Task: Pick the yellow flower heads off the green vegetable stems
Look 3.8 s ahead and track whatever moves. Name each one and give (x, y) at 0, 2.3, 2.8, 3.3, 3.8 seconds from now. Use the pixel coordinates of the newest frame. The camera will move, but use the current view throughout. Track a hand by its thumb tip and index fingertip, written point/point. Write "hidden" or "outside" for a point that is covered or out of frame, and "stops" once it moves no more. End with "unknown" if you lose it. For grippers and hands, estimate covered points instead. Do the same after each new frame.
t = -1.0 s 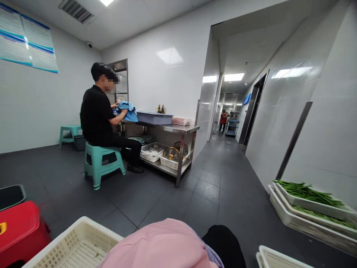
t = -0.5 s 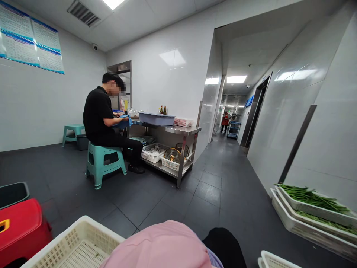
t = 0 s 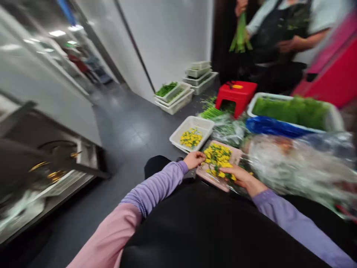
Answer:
bunch of yellow flower sprigs: (226, 170) (244, 161) (240, 166) (237, 168) (253, 160)
left hand: (212, 161)/(212, 160) (211, 166)/(214, 165) (218, 164)/(217, 162) (225, 165)/(224, 167) (214, 163)/(211, 164)
right hand: (221, 170)/(219, 167) (237, 157)/(235, 154) (234, 161)/(236, 160) (232, 161)/(232, 162) (246, 154)/(246, 154)

